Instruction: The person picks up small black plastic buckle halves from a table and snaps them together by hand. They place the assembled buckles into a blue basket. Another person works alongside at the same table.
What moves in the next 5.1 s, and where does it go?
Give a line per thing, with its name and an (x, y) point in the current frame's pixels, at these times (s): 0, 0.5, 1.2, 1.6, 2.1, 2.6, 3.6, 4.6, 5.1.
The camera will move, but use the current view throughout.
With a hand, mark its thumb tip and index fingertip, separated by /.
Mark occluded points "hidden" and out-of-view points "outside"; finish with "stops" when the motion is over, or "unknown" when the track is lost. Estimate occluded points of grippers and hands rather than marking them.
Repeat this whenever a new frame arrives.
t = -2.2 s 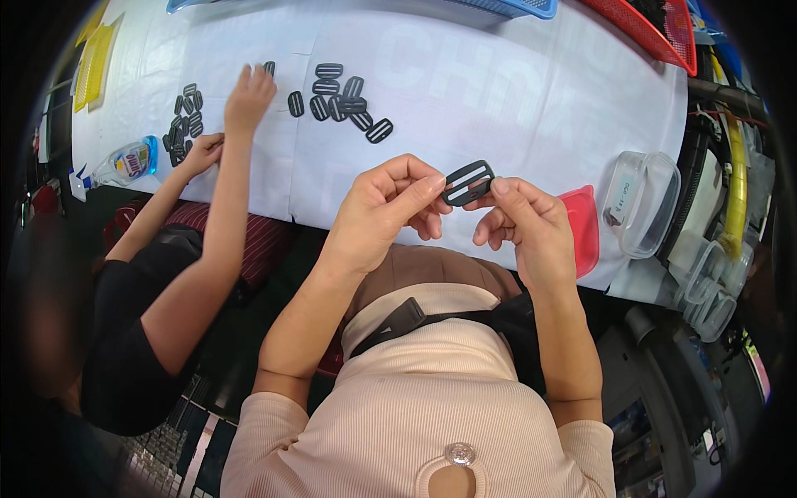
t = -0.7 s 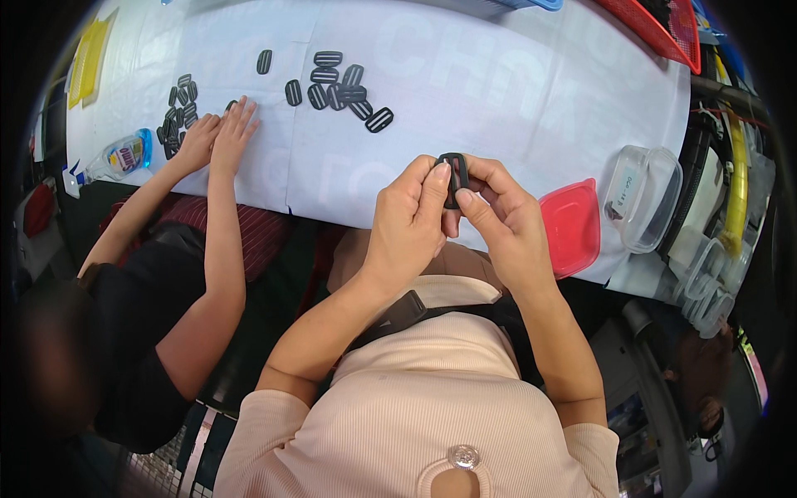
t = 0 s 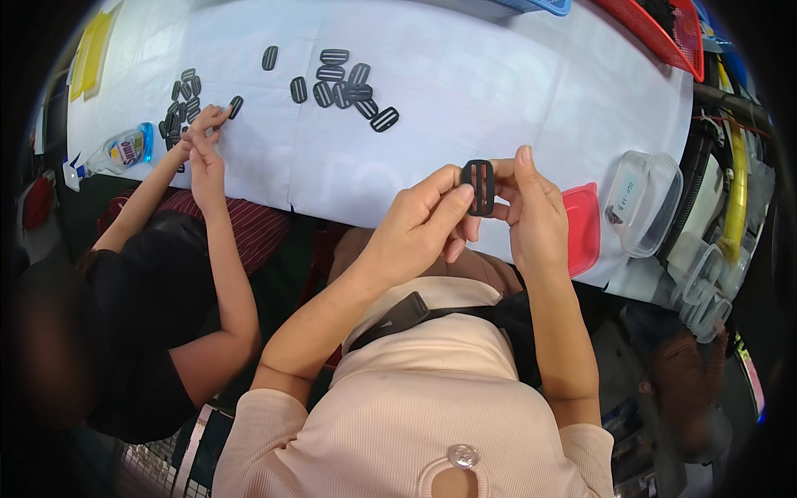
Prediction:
black plastic slotted buckle: (478, 187) (482, 190) (525, 101) outside hidden hidden hidden hidden hidden
black plastic slotted buckle: (385, 120) (385, 120) (385, 120) (382, 117) (400, 105) (404, 144) (450, 180) (448, 159) (478, 172)
left hand: (471, 190)/(479, 204) (477, 218)/(476, 224) (434, 164)/(434, 158) (390, 129)/(382, 118) (399, 111)/(394, 108) (396, 147)/(397, 126) (431, 150)/(440, 132) (422, 127)/(455, 137) (464, 165)/(475, 167)
right hand: (519, 148)/(480, 170) (482, 183)/(475, 188) (524, 92)/(504, 98) outside (472, 57)/(469, 52) (445, 135)/(432, 132) (472, 163)/(454, 145) (453, 165)/(472, 168) (485, 137)/(455, 143)

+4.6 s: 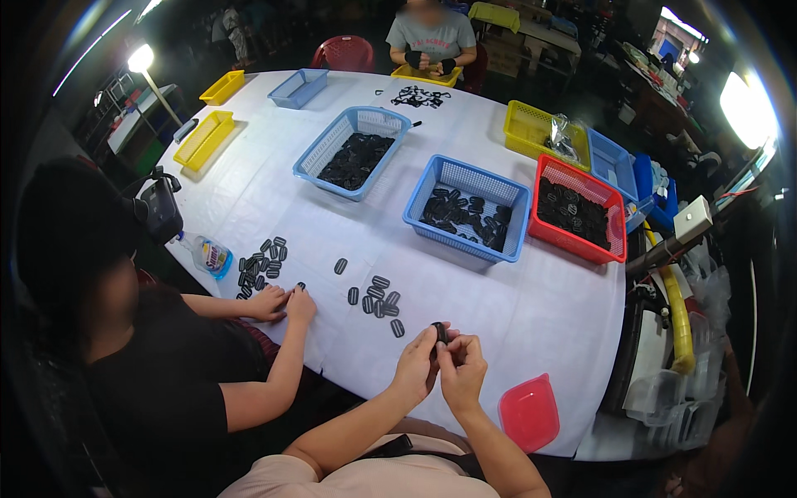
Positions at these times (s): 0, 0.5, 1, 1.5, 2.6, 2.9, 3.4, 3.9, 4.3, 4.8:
black plastic slotted buckle: (440, 335) (451, 338) (451, 336) (477, 291) hidden hidden hidden hidden hidden hidden
black plastic slotted buckle: (380, 281) (380, 281) (380, 281) (380, 281) (434, 324) (428, 330) (436, 343) (442, 364) (451, 378) (449, 381)
left hand: (429, 326)/(444, 334) (447, 343)/(452, 346) (438, 329)/(457, 340) (392, 314)/(392, 314) (430, 328)/(432, 318) (422, 338)/(424, 331) (431, 343)/(434, 346) (435, 358)/(441, 373) (448, 367)/(447, 387) (447, 371)/(446, 391)
right hand: (442, 346)/(451, 348) (458, 329)/(444, 334) (480, 315)/(448, 329) (483, 278)/(474, 298) (457, 330)/(461, 323) (488, 410)/(485, 386) (491, 443)/(490, 417) (468, 381)/(463, 357) (471, 392)/(467, 375) (467, 391)/(461, 376)

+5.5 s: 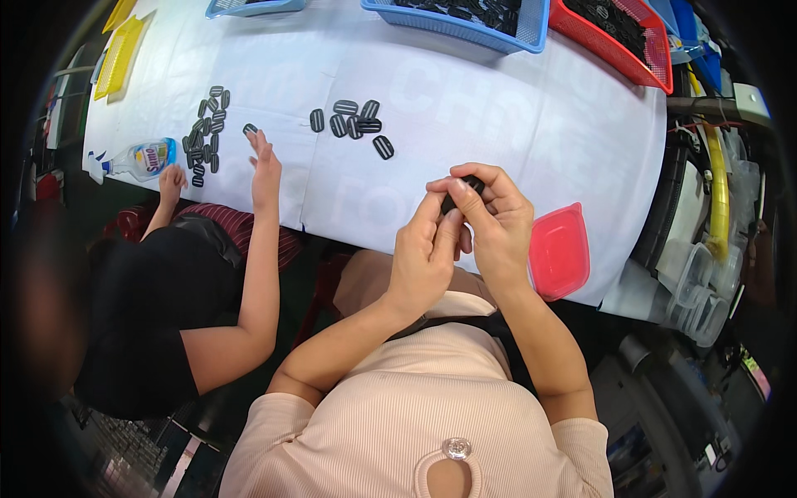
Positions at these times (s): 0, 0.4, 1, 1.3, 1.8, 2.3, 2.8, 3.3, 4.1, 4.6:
black plastic slotted buckle: (462, 194) (454, 194) (453, 180) (456, 169) (476, 196) (467, 175) (433, 196) (422, 127) (340, 140) (380, 153)
left hand: (455, 213)/(465, 196) (454, 206)/(468, 193) (451, 196)/(464, 188) (456, 183)/(465, 174) (471, 168)/(481, 139) (465, 144)/(477, 152) (428, 175)/(446, 185) (391, 93)/(439, 113) (339, 121)/(372, 127) (372, 127)/(412, 132)
right hand: (464, 181)/(455, 175) (469, 155)/(449, 167) (484, 131)/(461, 142) (509, 150)/(496, 156) (485, 182)/(485, 166) (508, 261)/(513, 233) (488, 269)/(482, 252) (468, 201)/(468, 210) (350, 140)/(355, 117) (456, 108)/(444, 102)

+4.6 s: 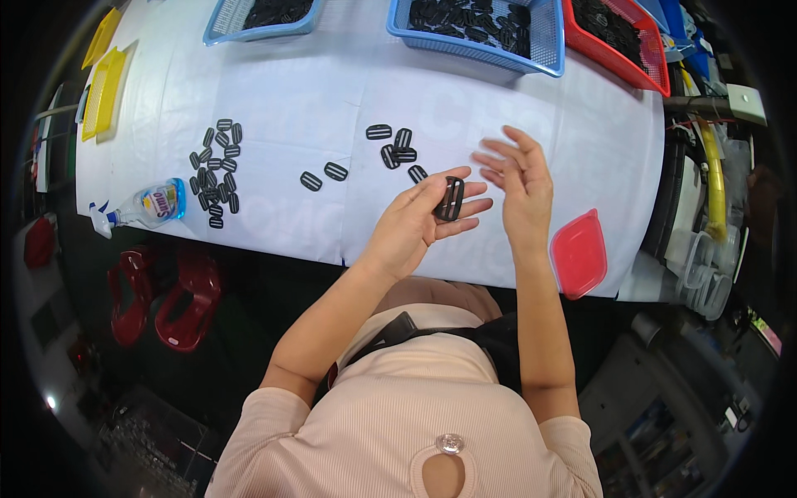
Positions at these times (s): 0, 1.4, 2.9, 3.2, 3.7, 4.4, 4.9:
black plastic slotted buckle: (450, 199) (447, 156) hidden hidden hidden hidden hidden
black plastic slotted buckle: (379, 132) (379, 132) (460, 187) (460, 193) (484, 121) hidden hidden
black plastic slotted buckle: (402, 138) (402, 138) (402, 138) (402, 138) (402, 138) (449, 167) (475, 195)
left hand: (439, 173)/(468, 172) (457, 159)/(460, 142) (443, 174)/(446, 170) (449, 183)/(453, 174) (415, 161)/(407, 151) (438, 156)/(436, 156) (456, 183)/(459, 196)
right hand: (510, 150)/(496, 142) (503, 142)/(500, 162) (481, 188)/(485, 179) (489, 189)/(476, 194) (504, 121)/(495, 124) (478, 172)/(477, 149) (493, 207)/(486, 198)

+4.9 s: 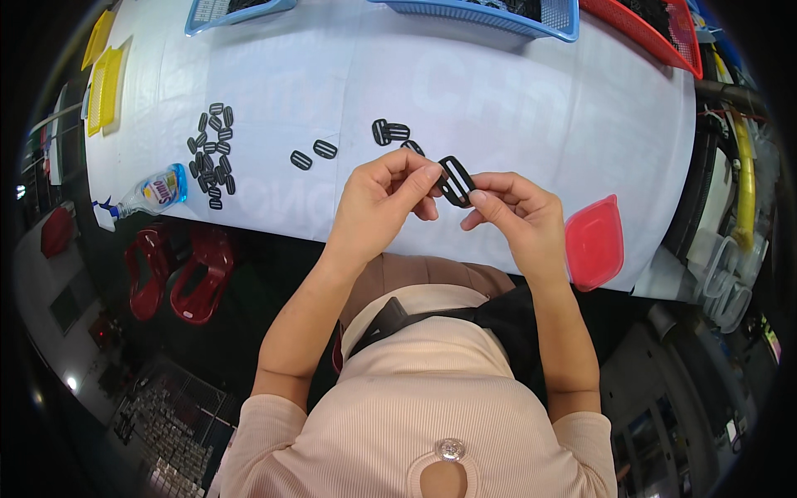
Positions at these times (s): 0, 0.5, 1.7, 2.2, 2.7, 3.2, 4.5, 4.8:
black plastic slotted buckle: (396, 131) (396, 131) (417, 142) (451, 181) (453, 190) hidden hidden hidden
black plastic slotted buckle: (412, 149) (412, 149) (412, 149) (412, 149) (412, 149) (413, 155) (461, 197) (484, 67)
left hand: (431, 167)/(438, 181) (432, 164)/(441, 190) (407, 146)/(401, 140) (425, 165)/(434, 177) (426, 165)/(432, 176) (414, 158)/(403, 145) (431, 175)/(435, 192) (397, 153)/(386, 150)
right hand: (477, 195)/(472, 184) (487, 197)/(483, 176) (477, 124)/(472, 110) (470, 192)/(469, 185) (480, 186)/(470, 192) (507, 27)/(500, 24) (496, 196)/(481, 202) (515, 79)/(501, 82)

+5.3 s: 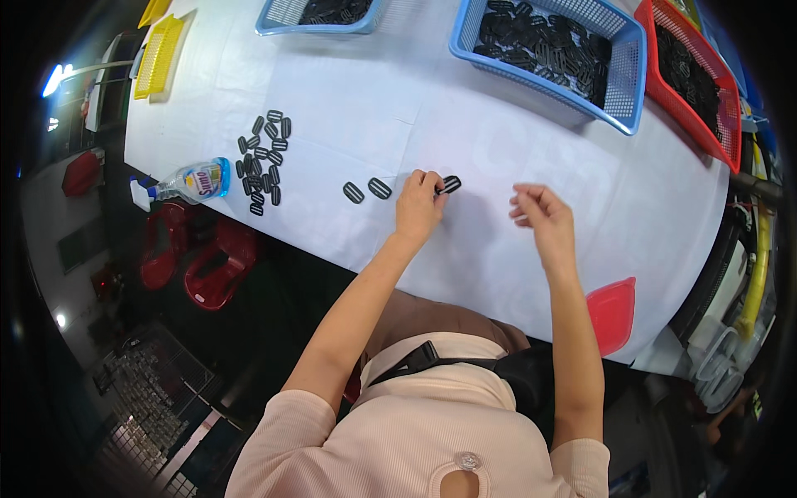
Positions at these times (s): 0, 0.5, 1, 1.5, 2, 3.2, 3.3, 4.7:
black plastic slotted buckle: (447, 186) (494, 244) (499, 256) (524, 185) hidden hidden hidden hidden
black plastic slotted buckle: (379, 188) (379, 188) (379, 188) (379, 188) (381, 186) (450, 245) (448, 242) hidden
left hand: (443, 197)/(438, 186) (483, 238)/(488, 229) (483, 237)/(491, 259) (450, 216)/(452, 217) (387, 197)/(378, 179) (443, 241)/(451, 216) (443, 240)/(450, 216) (367, 191)/(355, 184)
right hand: (525, 196)/(517, 189) (514, 249)/(517, 238) (524, 260)/(508, 261) (546, 192)/(536, 191) (510, 146)/(505, 140) (475, 228)/(468, 212) (476, 227)/(468, 213) (501, 183)/(491, 181)

